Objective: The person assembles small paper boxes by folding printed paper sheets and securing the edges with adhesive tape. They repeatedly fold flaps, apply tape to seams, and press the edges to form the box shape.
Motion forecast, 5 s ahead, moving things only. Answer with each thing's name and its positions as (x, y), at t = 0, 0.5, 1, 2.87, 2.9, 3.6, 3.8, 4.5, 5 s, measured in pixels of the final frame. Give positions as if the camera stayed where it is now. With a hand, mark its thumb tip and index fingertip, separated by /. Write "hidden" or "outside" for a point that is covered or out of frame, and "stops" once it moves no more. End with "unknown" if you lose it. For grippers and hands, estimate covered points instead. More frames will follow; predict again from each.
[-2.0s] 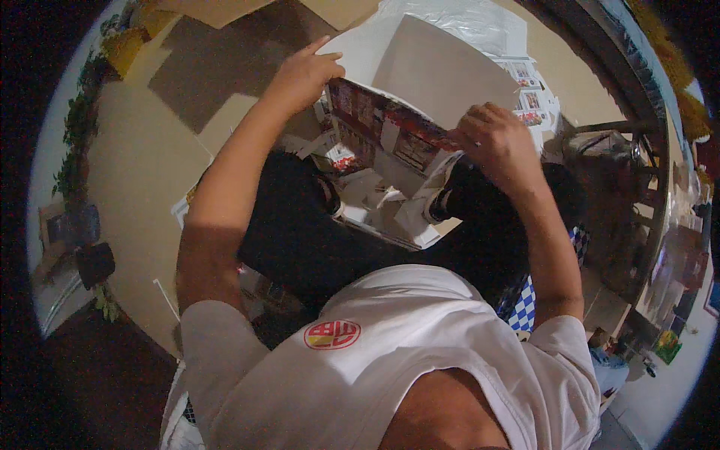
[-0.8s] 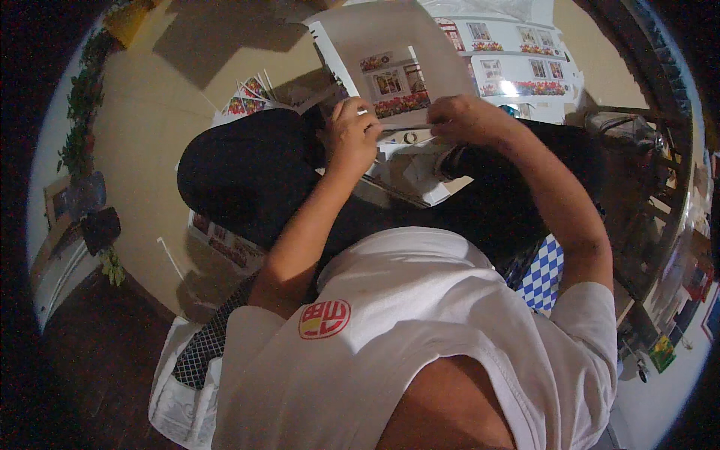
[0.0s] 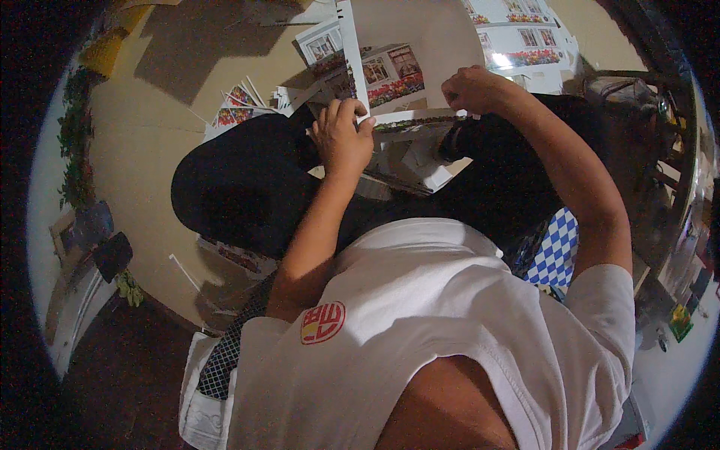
white paper box printed with house windows and flowers: (412, 61) (409, 60) (403, 55) (397, 61) (397, 62) (401, 63) (398, 59) stops
left hand: (369, 121)/(362, 114) (380, 127)/(387, 114) (373, 118)/(378, 108) (365, 118)/(358, 123) (365, 118)/(358, 123) (377, 124)/(380, 108) (372, 126)/(372, 110) (374, 124)/(373, 107) (359, 115)/(358, 100)
right hand: (458, 106)/(458, 101) (461, 103)/(459, 98) (451, 123)/(449, 101) (435, 94)/(441, 92) (434, 95)/(441, 92) (434, 95)/(441, 93) (453, 88)/(456, 83) (466, 79)/(463, 74) (472, 91)/(454, 69)

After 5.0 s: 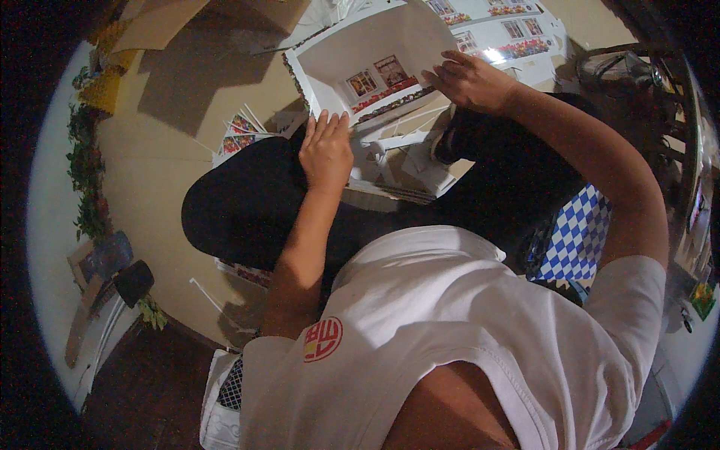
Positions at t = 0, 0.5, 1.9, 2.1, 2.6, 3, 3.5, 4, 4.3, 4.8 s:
white paper box printed with house windows and flowers: (374, 67) (370, 65) (353, 79) stops
left hand: (347, 130)/(344, 116) (350, 131)/(351, 111) (364, 146)/(357, 132) (366, 146)/(360, 137) (374, 153)/(378, 142) (371, 160)/(370, 162) (366, 138)/(381, 137) (362, 134)/(386, 136) (369, 134)/(386, 138) (362, 134)/(389, 144)
right hand: (454, 90)/(433, 71) (457, 96)/(440, 77) (419, 104)/(419, 99) (416, 98)/(418, 90) (427, 117)/(424, 113) (426, 128)/(419, 122) (394, 141)/(391, 135) (392, 134)/(395, 130) (390, 131)/(393, 127) (432, 100)/(426, 91)

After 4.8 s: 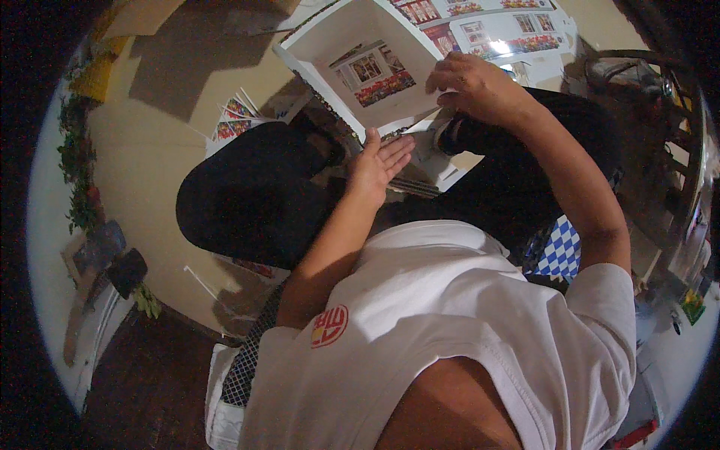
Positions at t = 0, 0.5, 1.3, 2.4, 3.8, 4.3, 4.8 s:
left hand: (370, 127)/(396, 137) (369, 130)/(399, 138) (377, 147)/(383, 165) (403, 115)/(397, 117) (448, 80)/(440, 90) (443, 86)/(439, 91) (435, 88)/(433, 93)
right hand: (447, 96)/(441, 87) (457, 96)/(454, 85) (447, 88)/(454, 71) (434, 92)/(432, 93) (451, 89)/(458, 82) (454, 87)/(454, 85) (619, 119)/(624, 99)

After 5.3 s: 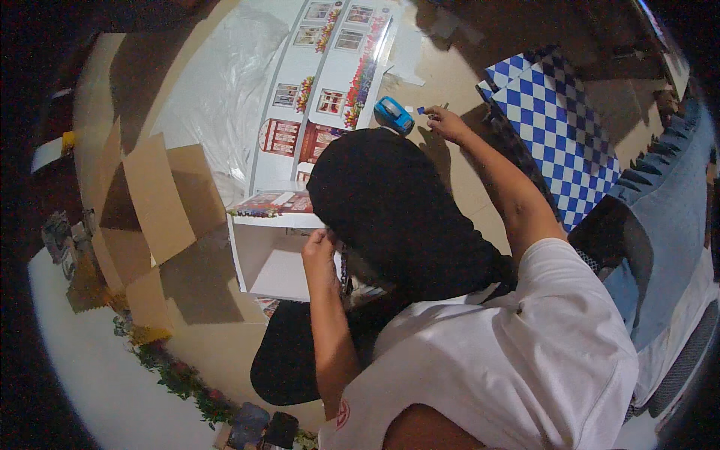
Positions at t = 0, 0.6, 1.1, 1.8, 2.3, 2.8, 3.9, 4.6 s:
left hand: (331, 229)/(336, 224) (332, 229)/(333, 218) (332, 229)/(333, 219) (335, 225)/(342, 226) (339, 218)/(344, 223) (342, 216)/(346, 209) (343, 210)/(345, 206) (303, 213)/(310, 208)
right hand: (428, 121)/(424, 110) (406, 120)/(408, 120) (414, 125)/(415, 128) (418, 133)/(421, 135) (348, 56)/(341, 50) (335, 211)/(312, 182) (338, 202)/(346, 179) (349, 206)/(354, 188)

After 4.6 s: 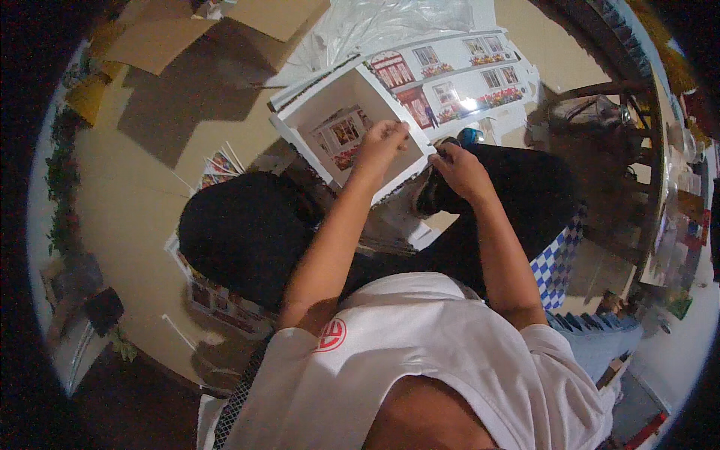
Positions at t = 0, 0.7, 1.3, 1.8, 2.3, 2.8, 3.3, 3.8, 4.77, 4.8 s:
white paper box printed with house windows and flowers: (351, 130) (361, 138) (357, 136) (368, 136) (369, 142) (370, 138) (365, 138) (363, 138) (365, 142) (362, 144)
left hand: (407, 127)/(405, 131) (412, 122)/(413, 119) (401, 83)/(402, 94) (410, 86)/(408, 95) (396, 87)/(394, 97) (391, 89)/(389, 100) (387, 91)/(385, 99) (386, 92)/(385, 99) (412, 93)/(410, 99) (411, 94)/(410, 99)
right hand: (433, 158)/(440, 153) (421, 128)/(428, 130) (407, 125)/(413, 120) (418, 121)/(427, 112) (492, 166)/(494, 159) (462, 157)/(463, 156) (466, 163)/(461, 164) (447, 172)/(448, 173) (438, 91)/(433, 94) (434, 94)/(430, 98)

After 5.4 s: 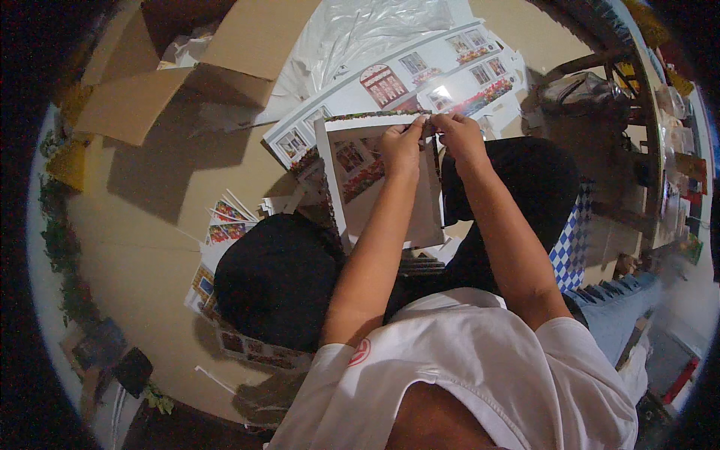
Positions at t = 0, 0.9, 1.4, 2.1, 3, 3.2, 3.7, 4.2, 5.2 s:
white paper box printed with house windows and flowers: (380, 182) (384, 180) (385, 178) (382, 179) (373, 178) (376, 179) (388, 187) (359, 189) (343, 183)
left hand: (423, 116)/(424, 122) (421, 118)/(423, 121) (420, 118)/(422, 121) (413, 116)/(416, 125) (338, 183)/(311, 159) (333, 194)/(314, 157) (322, 150)/(362, 112) (330, 148)/(368, 127) (381, 115)/(383, 121)
right hand: (435, 114)/(435, 126) (432, 113)/(435, 125) (431, 112)/(437, 125) (424, 145)/(438, 162) (425, 159)/(434, 137) (425, 160)/(434, 138) (450, 197)/(468, 176) (435, 169)/(433, 163) (400, 116)/(392, 104)

